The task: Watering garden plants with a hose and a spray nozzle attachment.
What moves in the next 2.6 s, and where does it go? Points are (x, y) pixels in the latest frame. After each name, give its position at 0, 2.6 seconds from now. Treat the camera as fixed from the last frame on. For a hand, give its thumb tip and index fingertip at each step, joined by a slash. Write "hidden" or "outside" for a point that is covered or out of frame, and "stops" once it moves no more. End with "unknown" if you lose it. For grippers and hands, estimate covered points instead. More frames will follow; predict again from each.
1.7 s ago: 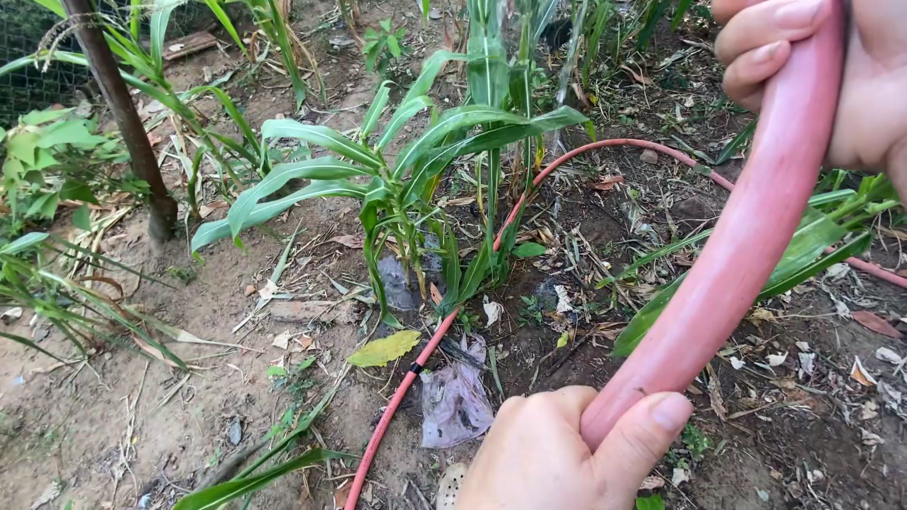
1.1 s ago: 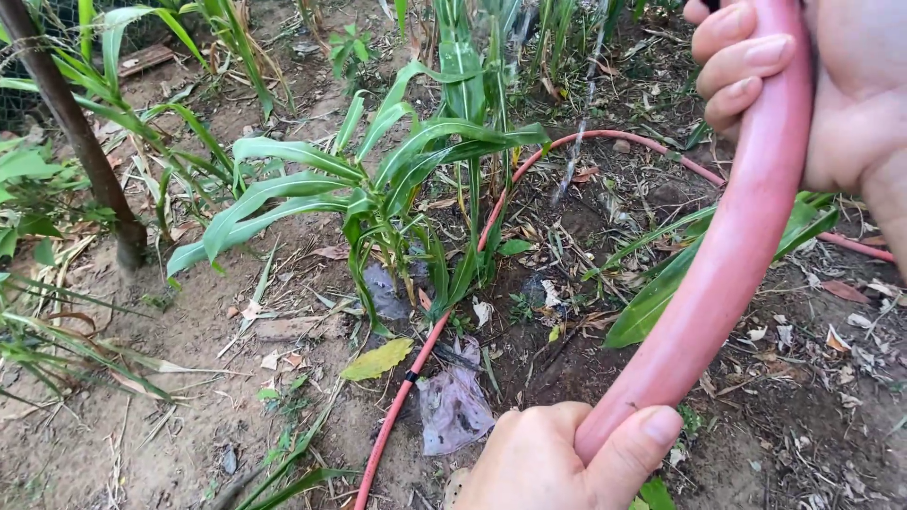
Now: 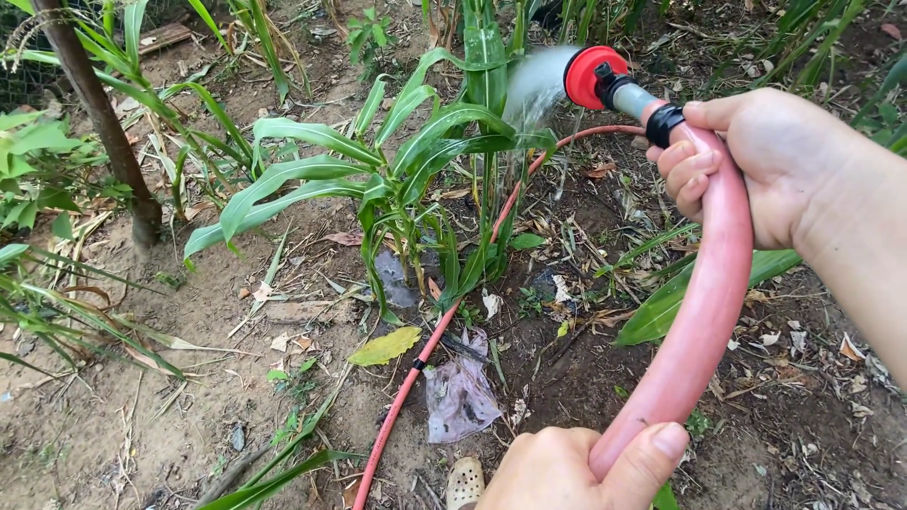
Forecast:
right hand: (692, 109)/(663, 138) (677, 137)/(653, 163)

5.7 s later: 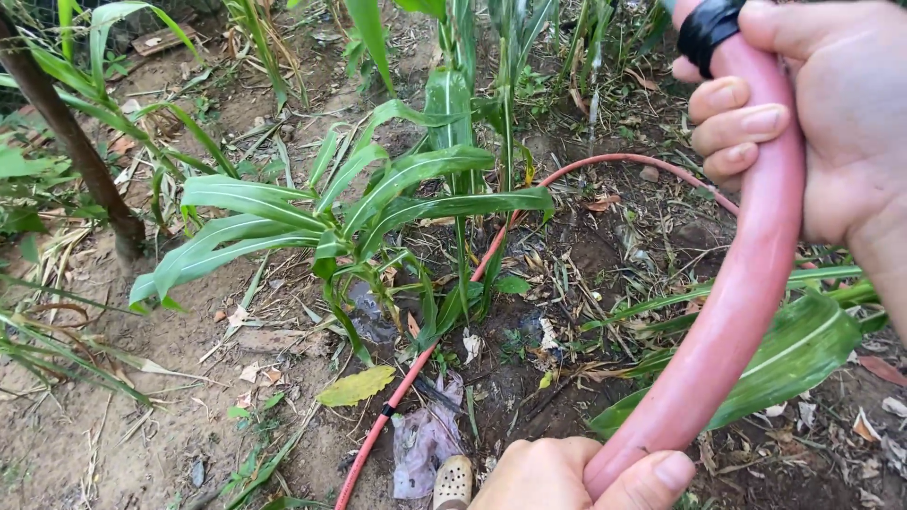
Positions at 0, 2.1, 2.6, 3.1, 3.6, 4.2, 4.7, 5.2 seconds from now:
pink garden hose with red spray nozzle: (751, 269) (707, 100) outside outside outside outside outside outside
left hand: (683, 469)/(635, 498) (635, 234)/(602, 297) outside outside/(733, 6) outside/(734, 47) outside/(750, 55) outside/(754, 56) outside/(743, 73)
right hand: (751, 16)/(698, 53) outside unknown

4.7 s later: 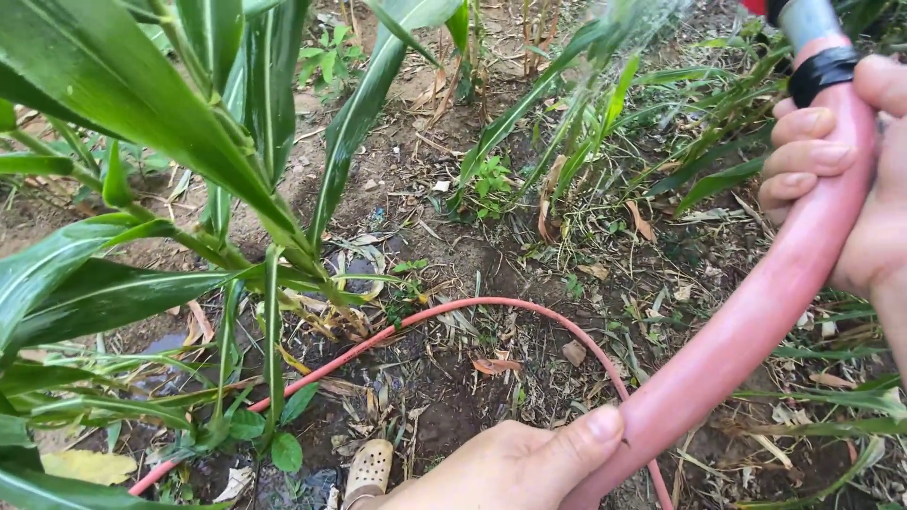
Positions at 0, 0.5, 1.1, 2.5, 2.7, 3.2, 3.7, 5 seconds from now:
pink garden hose with red spray nozzle: (777, 290) (764, 313) (741, 337) (734, 342) (728, 346) (733, 357) (758, 324) (814, 312)
left hand: (598, 424)/outside (626, 435)/(580, 499) (627, 443)/(590, 504) (646, 446)/(596, 492) (645, 450)/(600, 502) (640, 441)/(605, 494) (633, 441)/outside (631, 442)/outside
right hand: (863, 71)/(802, 96) (796, 157)/(779, 168) (746, 217)/(745, 224) (729, 216)/(702, 229) (719, 222)/(691, 240) (744, 252)/(733, 259) (806, 160)/(770, 168) outside/(878, 105)

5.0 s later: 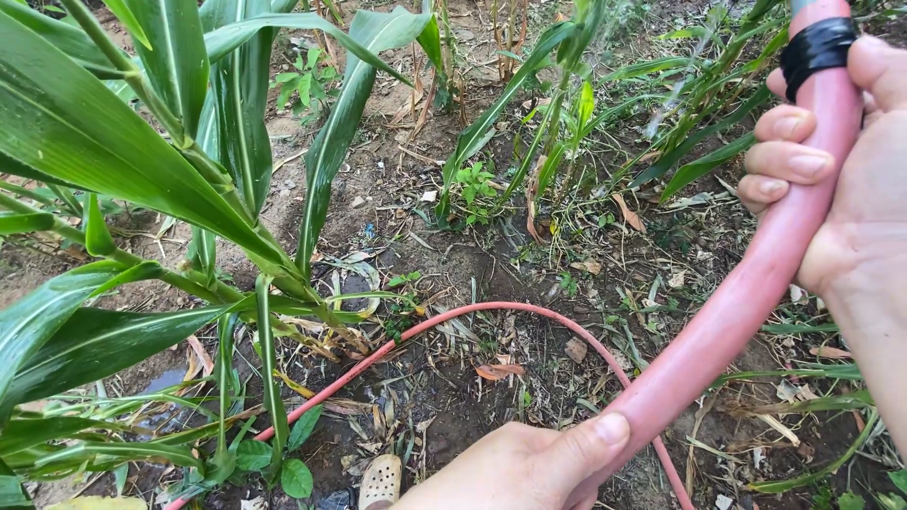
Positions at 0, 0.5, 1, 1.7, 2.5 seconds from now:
pink garden hose with red spray nozzle: (758, 276) (746, 295) (726, 315) (712, 338) (745, 383)
left hand: (606, 426)/outside (612, 440)/outside (618, 449)/outside (599, 457)/outside (588, 497)/outside
right hand: (867, 51)/(792, 71) (799, 103)/(750, 127) (738, 174)/(707, 190) (732, 212)/(723, 223) (810, 199)/(782, 214)

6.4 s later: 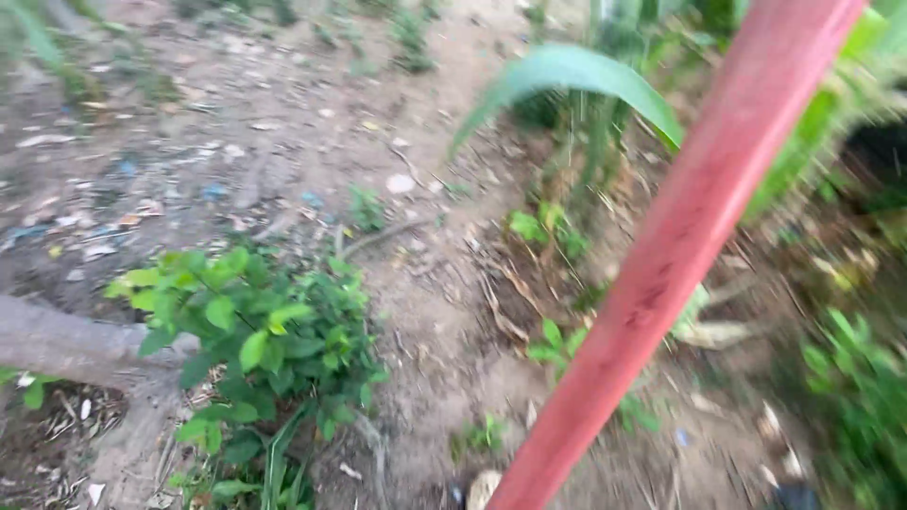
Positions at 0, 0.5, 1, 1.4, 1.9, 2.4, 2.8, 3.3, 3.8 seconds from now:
pink garden hose with red spray nozzle: hidden hidden outside (547, 71) (532, 16) outside outside outside outside

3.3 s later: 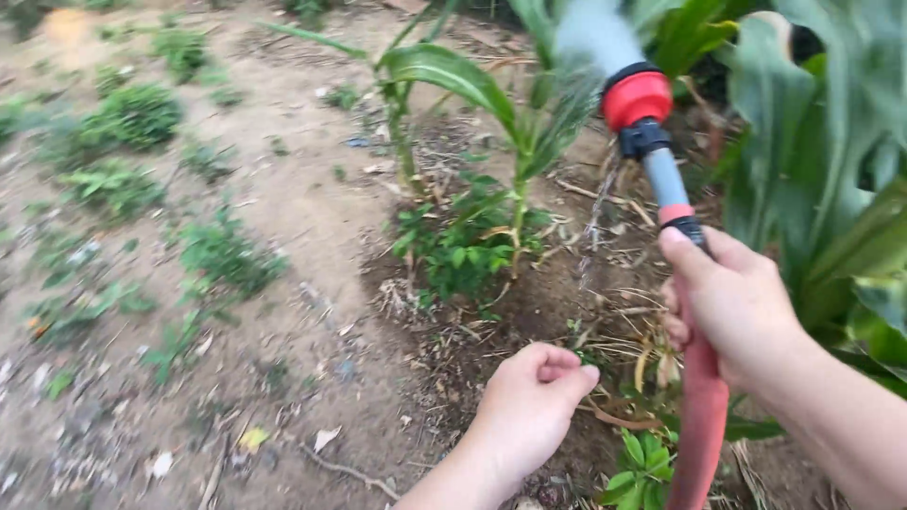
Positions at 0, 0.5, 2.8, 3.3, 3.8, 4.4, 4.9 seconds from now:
pink garden hose with red spray nozzle: (694, 340) (708, 289) (583, 384) (572, 391) (590, 368) (577, 395) (555, 407)
left hand: (586, 377)/(580, 377) (707, 307)/(721, 321) unknown
right hand: (672, 242)/(664, 247) (710, 319)/(693, 331) (584, 418)/(581, 429) (578, 422)/(576, 431) (594, 405)/(586, 416) (579, 432)/(580, 450) (555, 449)/(556, 468)

